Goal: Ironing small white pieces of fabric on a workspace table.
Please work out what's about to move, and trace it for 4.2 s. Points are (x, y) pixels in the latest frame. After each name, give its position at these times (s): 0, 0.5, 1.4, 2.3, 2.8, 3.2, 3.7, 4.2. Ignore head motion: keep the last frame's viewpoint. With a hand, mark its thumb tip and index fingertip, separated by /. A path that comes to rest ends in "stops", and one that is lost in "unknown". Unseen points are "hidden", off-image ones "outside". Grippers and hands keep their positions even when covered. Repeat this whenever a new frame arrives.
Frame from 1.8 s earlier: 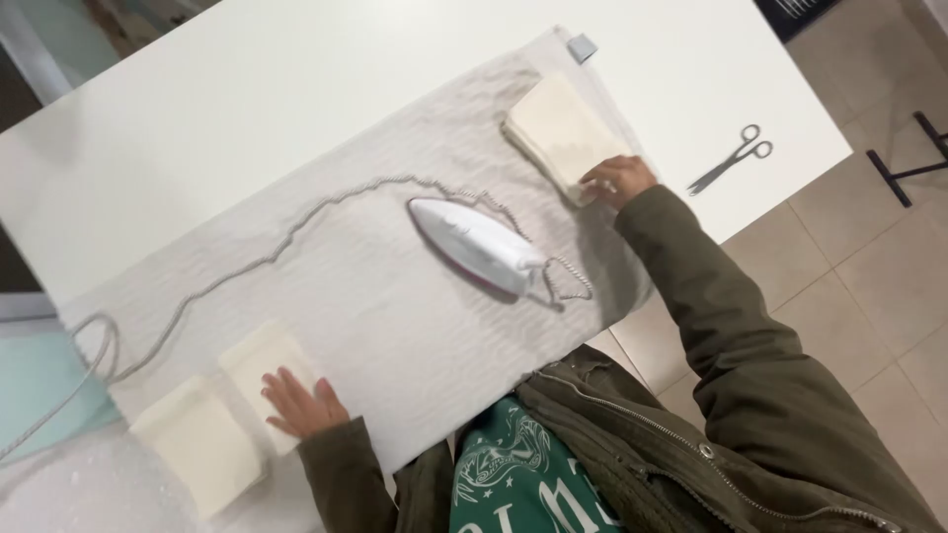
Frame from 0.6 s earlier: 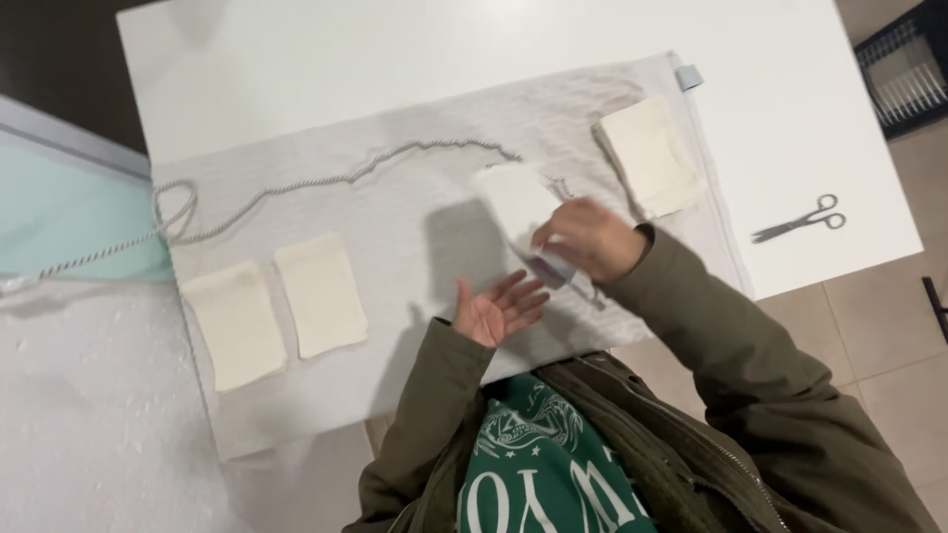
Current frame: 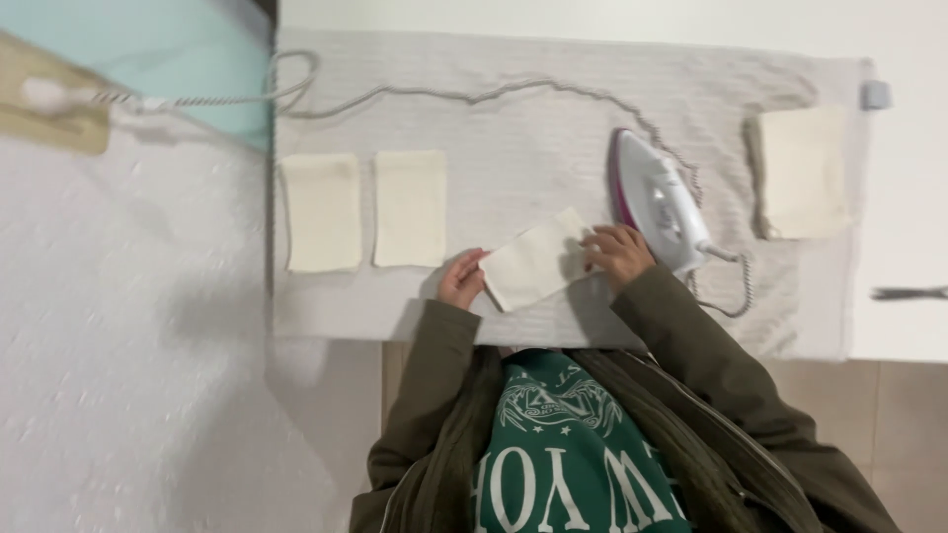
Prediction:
white and magenta corded iron: (656, 200) (656, 200) (656, 200) (656, 200) (656, 200) (656, 200) (656, 200) (612, 204)
small white fabric piece: (536, 261) (512, 270) (512, 270) (516, 236) stops
left hand: (481, 273)/(478, 250) (389, 268)/(372, 263) (484, 278)/(467, 262) (485, 279)/(442, 247) (505, 285)/(502, 272) (518, 289)/(521, 280) (562, 273)/(569, 233) (534, 283)/(539, 260)
right hand: (597, 263)/(589, 264) (450, 164)/(448, 157) (558, 195)/(557, 177) (579, 250)/(581, 213) (582, 255)/(580, 248) (583, 261)/(581, 254) (605, 250)/(595, 242) (611, 208)/(631, 212)

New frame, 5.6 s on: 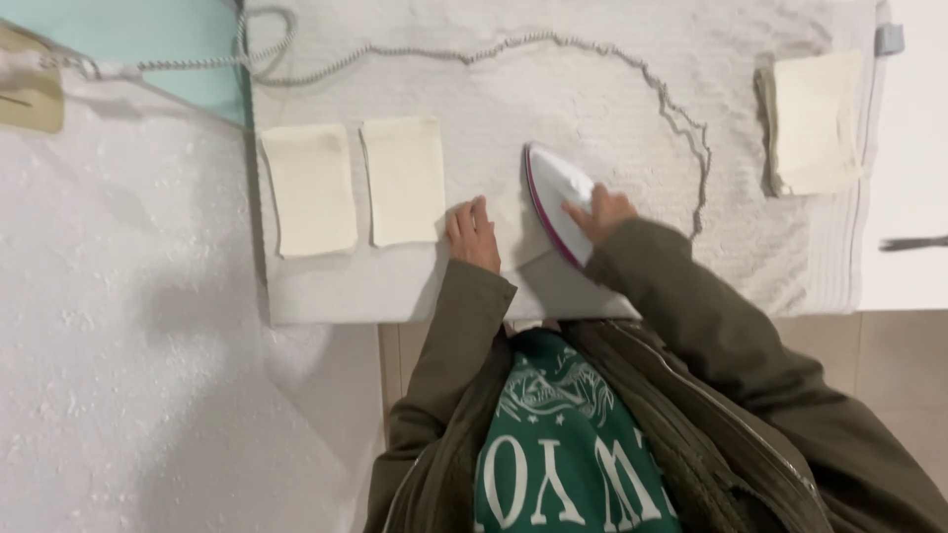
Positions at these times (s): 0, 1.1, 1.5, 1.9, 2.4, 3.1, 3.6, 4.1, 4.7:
white and magenta corded iron: (564, 203) (528, 217) (518, 217) (520, 217) (512, 218) (520, 226) (514, 219) (522, 229) (516, 221)
left hand: (490, 224)/(482, 200) (479, 262)/(475, 257) (489, 277)/(480, 250) (495, 275)/(488, 249) (483, 275)/(482, 251) (481, 278)/(484, 253) (484, 278)/(485, 256) stops
right hand: (565, 207)/(594, 203) (528, 222)/(555, 216) (518, 223)/(547, 216) (520, 223)/(549, 219) (511, 225)/(541, 220) (519, 232)/(545, 227) (514, 224)/(546, 222) stops

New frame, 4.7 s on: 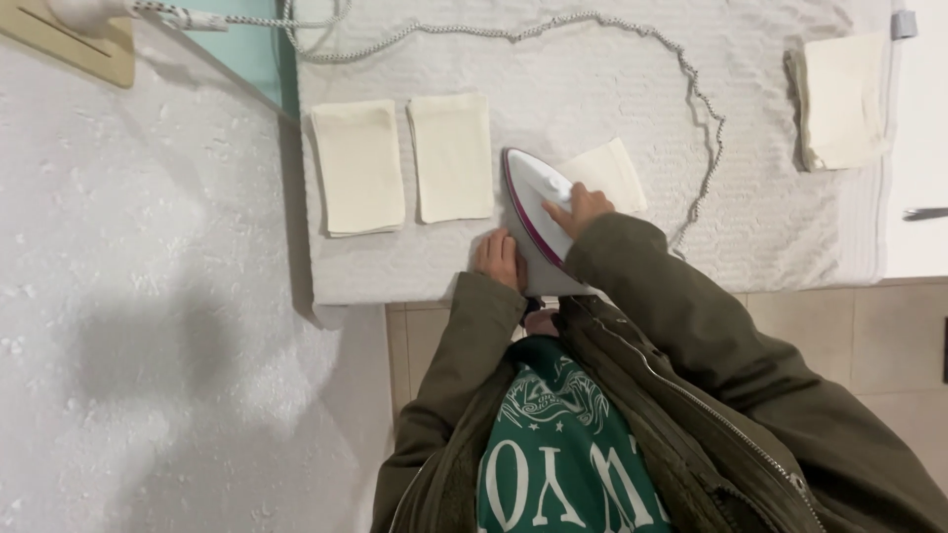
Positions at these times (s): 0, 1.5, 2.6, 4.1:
white and magenta corded iron: (541, 203) (561, 194) (582, 182) (609, 180)
left hand: (515, 256)/(512, 240) (512, 258)/(510, 242) (543, 223)/(532, 184) (573, 207)/(564, 165)
right hand: (544, 206)/(575, 204) (563, 188)/(591, 194) (585, 178)/(611, 184) (610, 170)/(639, 180)

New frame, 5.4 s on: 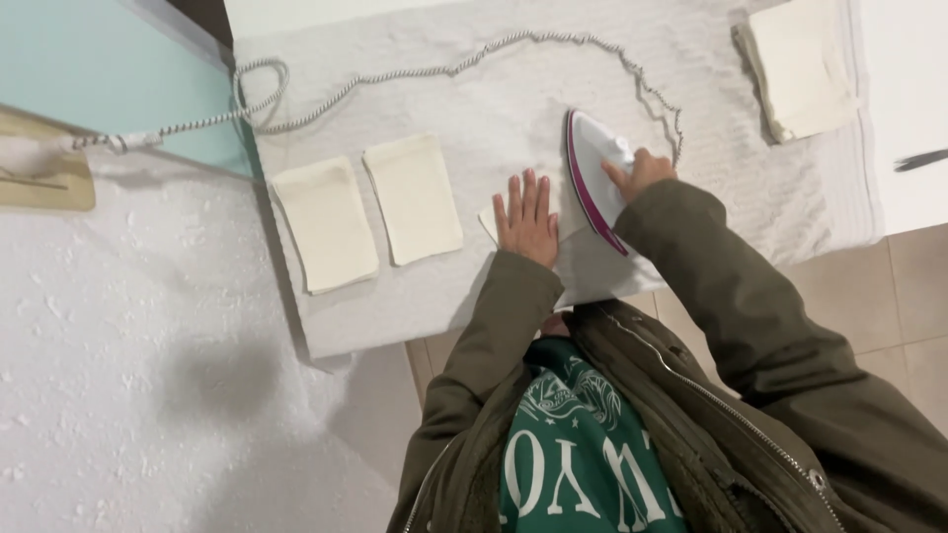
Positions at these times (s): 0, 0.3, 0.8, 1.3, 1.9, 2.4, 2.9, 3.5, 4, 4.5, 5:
white and magenta corded iron: (603, 176) (611, 170) (694, 118) (694, 118) (681, 135) (562, 226) (528, 210) (528, 214) (533, 213) (544, 215) (646, 195)
small white fabric piece: (560, 209) (560, 209) (567, 211) (561, 169) (569, 195) (586, 176) (586, 176) (586, 176) (586, 176) (586, 176) (568, 209)
left hand: (555, 214)/(542, 176) (552, 215)/(539, 178) (510, 220)/(493, 203) (500, 206)/(508, 190) (521, 243)/(526, 228) (502, 242)/(504, 231) (495, 241)/(494, 235) (492, 240)/(491, 235) (493, 241)/(490, 237) (491, 243)/(490, 238) (543, 241)/(544, 231)
right hand: (602, 166)/(636, 165) (612, 159)/(643, 156) (610, 142)/(603, 110) (597, 151)/(593, 141) (696, 124)/(722, 115) (564, 225)/(589, 214) (535, 222)/(564, 215) (536, 224)/(566, 218) (534, 220)/(565, 214) (541, 217)/(571, 211) (652, 193)/(675, 196)

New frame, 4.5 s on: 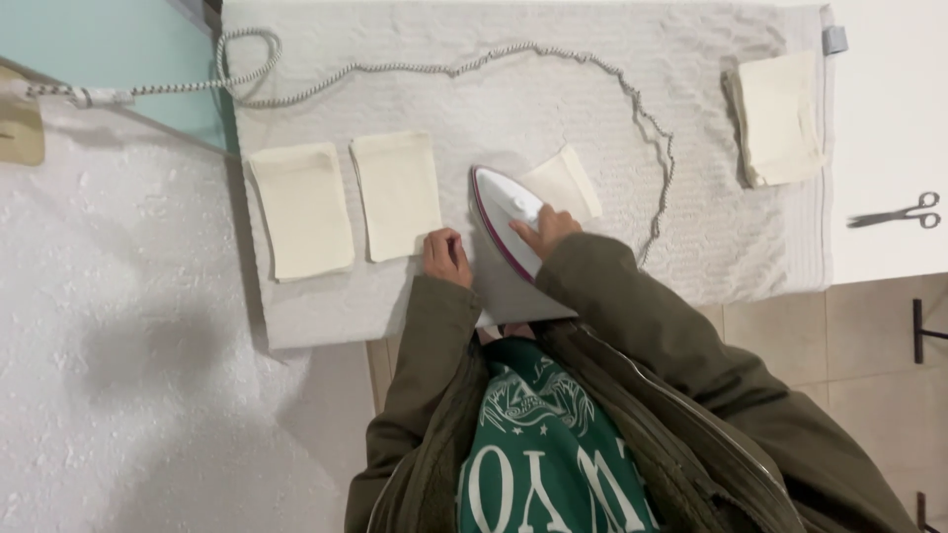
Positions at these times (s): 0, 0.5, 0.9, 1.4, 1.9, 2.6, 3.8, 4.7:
white and magenta corded iron: (511, 218) (611, 209) (639, 187) (624, 164) (550, 191) (581, 172) (687, 163) (687, 163)
small white fabric piece: (558, 184) (534, 213) (525, 188) (561, 175) (561, 175) (561, 175) (477, 261) (438, 215)
left hand: (455, 240)/(455, 235) (508, 243)/(510, 234) (559, 222)/(556, 214) (542, 243)/(555, 231) (510, 216)/(495, 179) (515, 216)/(490, 181) (470, 260)/(459, 247) (424, 267)/(434, 253)
right hand: (508, 219)/(539, 217) (617, 207)/(638, 213) (645, 187)/(666, 189) (629, 172)/(650, 165) (551, 211)/(572, 199) (582, 180)/(605, 185) (494, 244)/(454, 226) (419, 166)/(417, 148)

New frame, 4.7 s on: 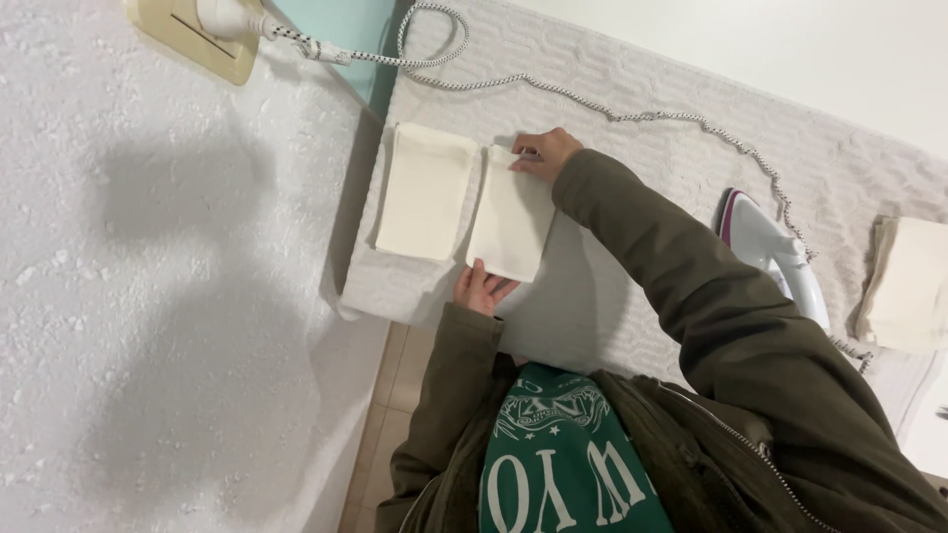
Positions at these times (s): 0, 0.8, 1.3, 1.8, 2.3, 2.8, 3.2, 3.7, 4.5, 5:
white and magenta corded iron: (770, 258) (770, 258) (770, 258) (770, 258) (770, 258) (770, 258) (770, 258) (738, 254) (653, 261) (659, 252)
small white fabric piece: (910, 286) (910, 286) (925, 272) (891, 294) (653, 297) (607, 279) (605, 280) stops
left hand: (476, 259)/(489, 252) (527, 248)/(516, 211) (589, 238)/(580, 202) (785, 350)/(846, 282) (591, 289)/(588, 276) (546, 313)/(565, 315) (592, 312)/(597, 267) (559, 301)/(562, 264) (566, 306)/(568, 268) (568, 306)/(568, 267)
right hand: (511, 168)/(516, 152) (898, 265)/(911, 261) (848, 319)/(859, 323) (882, 333)/(883, 319) (712, 288)/(714, 279) (668, 316)/(664, 304) (604, 281)/(643, 240) (745, 252)/(764, 256) (649, 258)/(676, 270) (653, 256)/(678, 270)

